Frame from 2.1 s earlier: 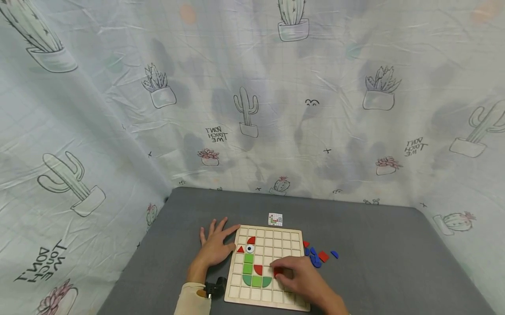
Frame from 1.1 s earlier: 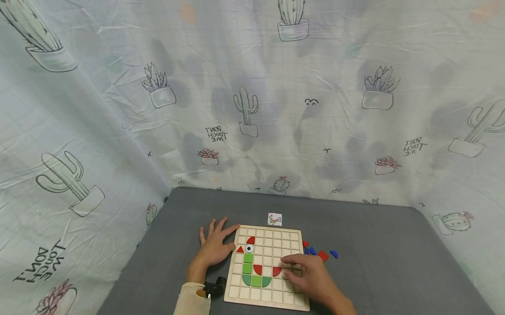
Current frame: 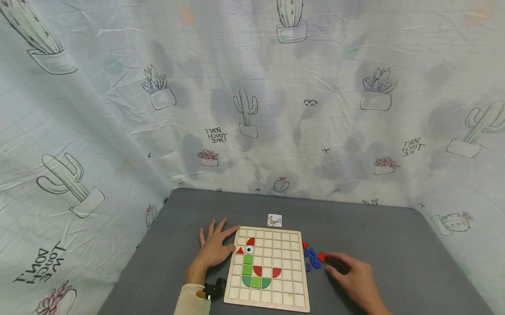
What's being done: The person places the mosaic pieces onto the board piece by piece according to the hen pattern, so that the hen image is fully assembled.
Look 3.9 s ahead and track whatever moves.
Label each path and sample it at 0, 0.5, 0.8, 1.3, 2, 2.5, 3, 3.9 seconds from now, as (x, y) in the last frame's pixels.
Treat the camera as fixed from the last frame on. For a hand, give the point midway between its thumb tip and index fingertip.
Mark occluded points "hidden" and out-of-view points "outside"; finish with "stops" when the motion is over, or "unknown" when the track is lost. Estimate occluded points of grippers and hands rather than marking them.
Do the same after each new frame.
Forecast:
red square tile: (322, 256) (322, 255) (321, 255) (320, 258) (289, 266) (271, 272) stops
right hand: (325, 263) (322, 258) (321, 257) (319, 259) (288, 269) (269, 273) (264, 273) (298, 242)

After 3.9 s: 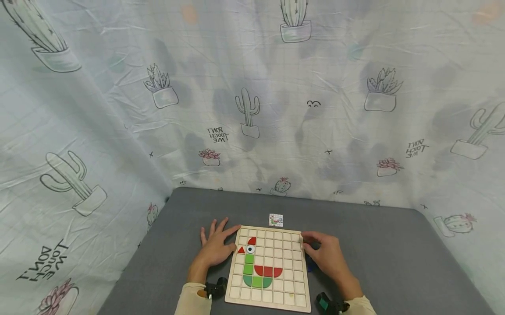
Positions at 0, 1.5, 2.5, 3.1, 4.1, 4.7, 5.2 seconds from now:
red triangle tile: hidden hidden (292, 277) (265, 289) (256, 294) stops
right hand: (300, 242) (312, 245) (289, 279) (259, 295) (249, 300) (249, 301) (290, 273)

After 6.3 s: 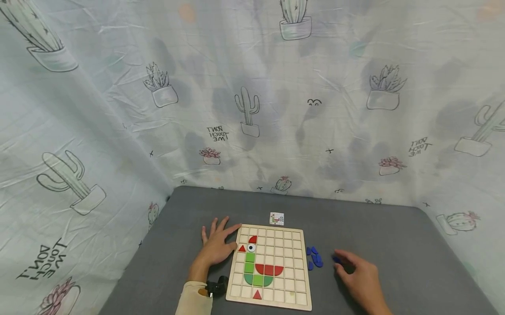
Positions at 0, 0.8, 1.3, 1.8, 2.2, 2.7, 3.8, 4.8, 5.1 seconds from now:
blue semicircle tile: (336, 259) (330, 264) (328, 266) (312, 263) (286, 265) (278, 263) stops
blue semicircle tile: (319, 259) (319, 259) (319, 259) (319, 259) (319, 259) (319, 259) hidden hidden (329, 271)
right hand: (335, 261) (327, 261) (326, 268) (310, 266) (282, 267) (273, 265) (303, 257) (327, 269) (327, 274)

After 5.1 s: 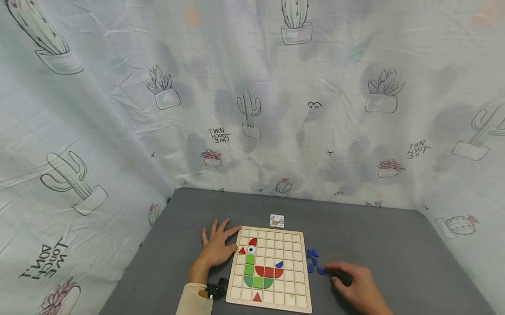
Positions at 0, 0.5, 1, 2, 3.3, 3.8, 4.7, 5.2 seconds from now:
blue semicircle tile: (320, 271) (320, 271) (320, 270) (288, 255) stops
blue semicircle tile: (314, 262) (314, 262) (314, 262) hidden hidden (323, 269) (322, 268) (305, 261)
right hand: (327, 276) (330, 285) (321, 274) (282, 259) (313, 265) (324, 274) (321, 271) (302, 264)

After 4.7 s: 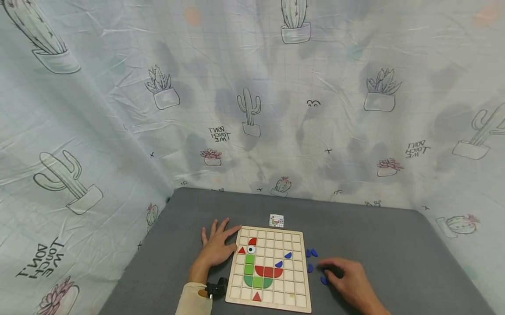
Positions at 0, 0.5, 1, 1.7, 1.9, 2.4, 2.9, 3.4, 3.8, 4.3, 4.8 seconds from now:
blue semicircle tile: (321, 269) (304, 261) (289, 265) stops
blue semicircle tile: (324, 280) hidden hidden hidden hidden (323, 281) (322, 282) (314, 275) (296, 276) (289, 277) (289, 277)
right hand: (320, 271) (301, 264) (284, 268) (291, 266) (306, 262) (321, 278) (319, 286) (311, 280) (292, 280) (284, 282) (281, 284)

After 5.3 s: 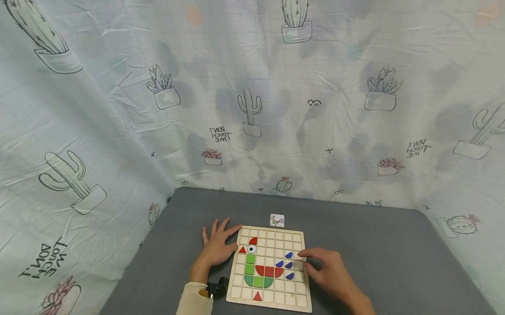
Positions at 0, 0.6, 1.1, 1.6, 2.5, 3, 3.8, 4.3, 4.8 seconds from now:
blue semicircle tile: (314, 252) (314, 251) (313, 250) (303, 252) (297, 256) stops
blue semicircle tile: (309, 253) (309, 253) (309, 253) hidden hidden (318, 262) (321, 270) (304, 263) (298, 264)
right hand: (300, 262) (313, 252) (312, 251) (300, 254) (302, 252) (317, 265) (319, 273) (299, 265) (294, 266)

